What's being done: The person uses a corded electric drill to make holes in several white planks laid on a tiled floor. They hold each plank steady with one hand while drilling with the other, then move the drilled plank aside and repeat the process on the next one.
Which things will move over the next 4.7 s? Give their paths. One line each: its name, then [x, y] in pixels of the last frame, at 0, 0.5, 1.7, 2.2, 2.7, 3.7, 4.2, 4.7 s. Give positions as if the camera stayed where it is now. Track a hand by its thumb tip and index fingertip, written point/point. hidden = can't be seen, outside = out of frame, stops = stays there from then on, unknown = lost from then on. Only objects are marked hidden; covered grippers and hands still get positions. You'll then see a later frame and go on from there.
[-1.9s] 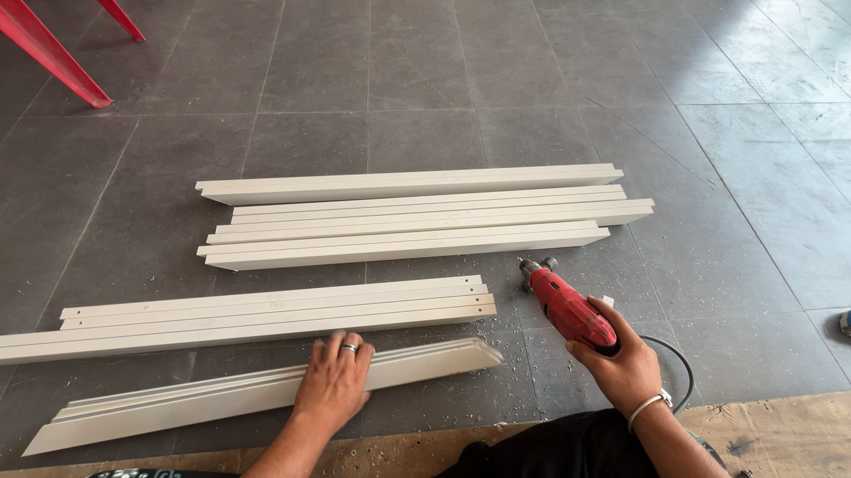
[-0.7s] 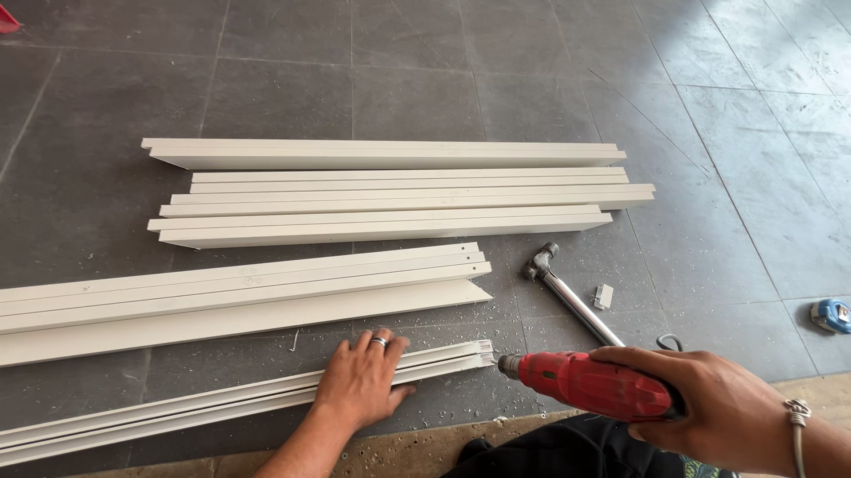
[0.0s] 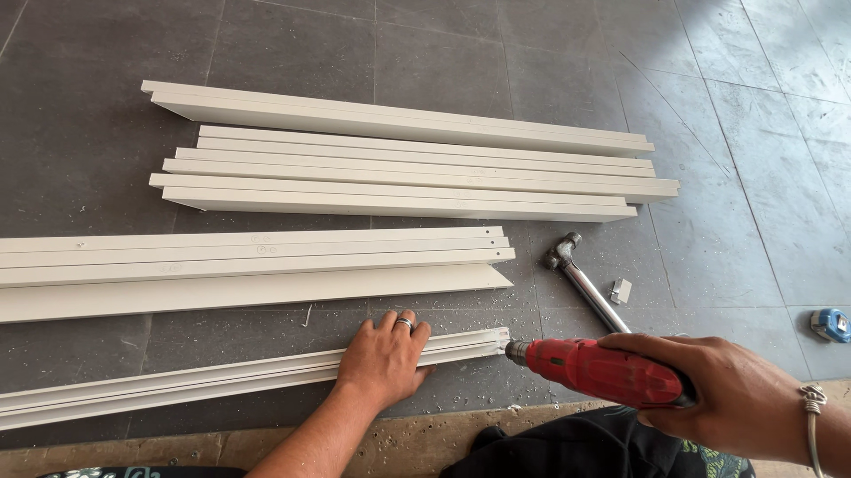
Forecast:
red corded electric drill: [602, 372] [572, 332] [587, 360] [587, 359] [590, 361] [569, 354] [615, 353] [597, 347]
left hand: [428, 372]/[416, 328] [435, 375]/[436, 328] [437, 369]/[438, 331] [439, 369]/[443, 344] [439, 371]/[443, 345] [440, 375]/[443, 337] [427, 381]/[428, 336] [428, 377]/[412, 336]
right hand: [637, 419]/[599, 344] [583, 372]/[567, 309] [654, 405]/[571, 344] [671, 399]/[578, 335] [667, 403]/[578, 338] [645, 388]/[560, 345] [659, 383]/[611, 327] [633, 389]/[590, 321]

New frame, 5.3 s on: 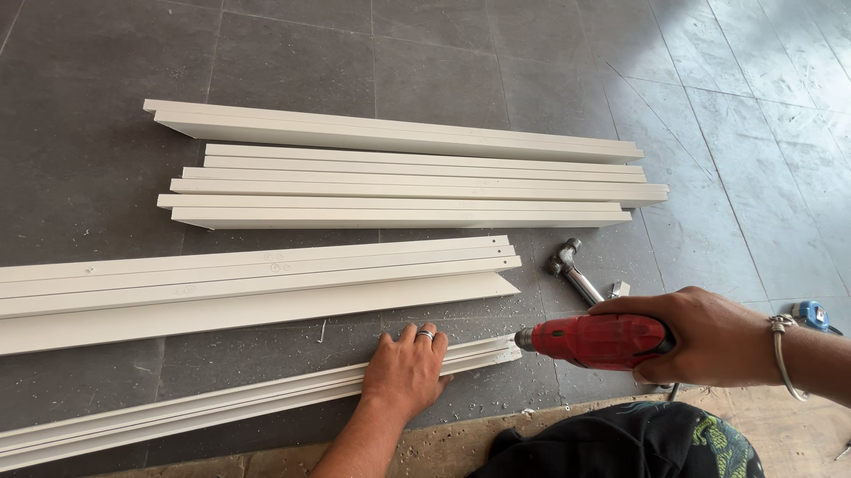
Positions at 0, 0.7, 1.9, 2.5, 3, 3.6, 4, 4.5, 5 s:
red corded electric drill: [598, 341] [601, 340] [591, 339] [594, 347] [586, 346] [593, 334] [601, 334] [631, 330] [634, 301]
bundle of white grooved planks: [250, 400] [247, 400] [247, 403] [246, 406] [247, 402] [251, 402] [254, 400] [248, 387] [338, 272]
left hand: [448, 382]/[433, 341] [452, 379]/[437, 341] [449, 371]/[443, 340] [446, 364]/[444, 344] [447, 365]/[445, 339] [446, 382]/[437, 339] [432, 387]/[421, 341] [394, 395]/[385, 333] [289, 293]/[262, 265]
right hand: [635, 380]/[590, 313] [632, 379]/[595, 314] [610, 372]/[592, 320] [628, 388]/[591, 330] [635, 386]/[578, 325] [643, 363]/[580, 310] [638, 345]/[600, 323] [661, 345]/[630, 313] [623, 350]/[662, 298]

